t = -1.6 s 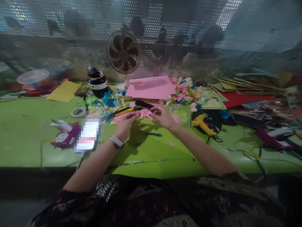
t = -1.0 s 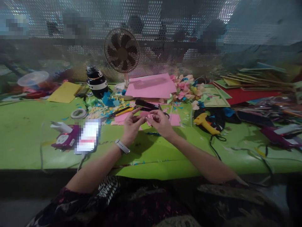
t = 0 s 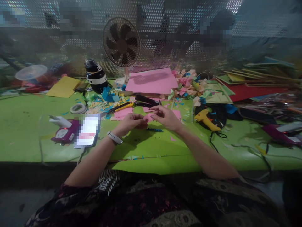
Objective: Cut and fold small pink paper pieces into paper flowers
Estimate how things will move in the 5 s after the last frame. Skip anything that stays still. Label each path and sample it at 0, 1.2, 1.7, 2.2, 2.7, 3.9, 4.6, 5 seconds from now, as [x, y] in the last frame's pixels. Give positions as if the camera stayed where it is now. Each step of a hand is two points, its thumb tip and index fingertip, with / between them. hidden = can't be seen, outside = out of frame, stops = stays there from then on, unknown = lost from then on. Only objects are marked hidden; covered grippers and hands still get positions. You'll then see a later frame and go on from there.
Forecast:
folded pink paper flower: [149, 118] [148, 118] [148, 118] [148, 118] [149, 122] [148, 121] [136, 110] [131, 103]
left hand: [150, 120]/[147, 121] [149, 117]/[147, 119] [149, 116]/[147, 119] [149, 117]/[147, 119] [152, 122]/[149, 124] [147, 122]/[145, 122] [137, 111]/[134, 112] [130, 105]/[128, 107]
right hand: [150, 117]/[149, 110] [149, 117]/[149, 112] [149, 117]/[149, 112] [149, 117]/[149, 112] [149, 119]/[152, 120] [150, 122]/[150, 121] [149, 104]/[149, 96] [150, 100]/[149, 96]

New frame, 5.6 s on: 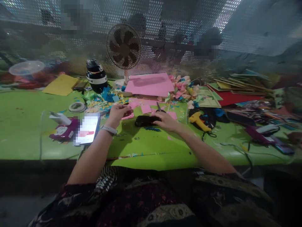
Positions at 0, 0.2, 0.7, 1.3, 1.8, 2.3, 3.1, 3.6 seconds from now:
folded pink paper flower: [133, 106] [135, 108] [137, 113] [140, 120] [142, 123] stops
black stapler: [147, 120] [148, 118] [151, 123] [154, 120] [155, 120] [152, 120] stops
left hand: [133, 107]/[131, 109] [135, 109]/[132, 111] [138, 114]/[135, 114] [140, 120]/[138, 120] [143, 123]/[142, 123] [143, 123]/[141, 122] stops
right hand: [153, 122]/[148, 118] [154, 121]/[150, 116] [156, 125]/[152, 121] [158, 123]/[155, 118] [158, 123]/[155, 119] [139, 102]/[141, 99] [137, 107]/[139, 99] [138, 106]/[138, 99]

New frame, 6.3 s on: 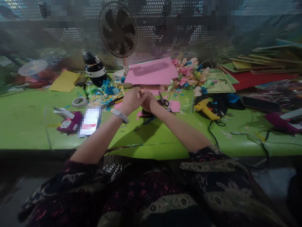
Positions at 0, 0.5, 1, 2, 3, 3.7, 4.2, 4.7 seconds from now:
folded pink paper flower: [140, 115] hidden hidden [143, 113] [144, 109] stops
black stapler: [149, 113] [147, 115] [148, 115] [154, 110] [142, 90] [145, 89] stops
right hand: [138, 101]/[137, 98] [138, 108]/[135, 104] unknown

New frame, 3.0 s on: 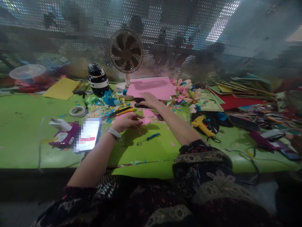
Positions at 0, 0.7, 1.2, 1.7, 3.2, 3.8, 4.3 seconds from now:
left hand: [143, 124]/[143, 119] [148, 120]/[144, 122] [148, 119]/[143, 121] [148, 119]/[143, 122] [150, 123]/[147, 125] [149, 121]/[148, 114] [145, 121]/[149, 116]
right hand: [139, 102]/[138, 96] [149, 119]/[150, 121] [149, 123]/[147, 121] [149, 124]/[147, 122] [150, 125]/[149, 120] [149, 123]/[149, 115] [153, 121]/[150, 115]

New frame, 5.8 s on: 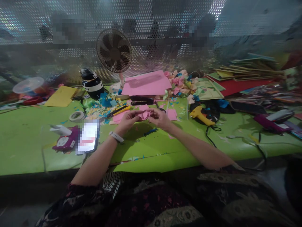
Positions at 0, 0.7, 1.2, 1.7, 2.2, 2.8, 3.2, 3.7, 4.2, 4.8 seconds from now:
right hand: [147, 119]/[145, 113] [148, 119]/[144, 113] [147, 119]/[146, 112] [147, 119]/[148, 116] [147, 118]/[148, 114] [148, 116]/[145, 116] [148, 115]/[145, 116] [147, 116]/[142, 116] [148, 114]/[145, 114] [149, 113]/[148, 114]

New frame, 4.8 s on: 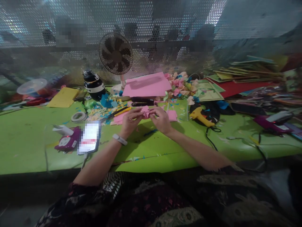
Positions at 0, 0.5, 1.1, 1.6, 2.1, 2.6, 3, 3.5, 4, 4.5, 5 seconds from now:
right hand: [149, 114]/[149, 115] [147, 115]/[147, 117] [147, 117]/[145, 118] [148, 118]/[147, 120] [151, 115]/[148, 119] [149, 117]/[148, 119] [148, 117]/[147, 118] [148, 118]/[146, 117] [154, 111]/[152, 110] stops

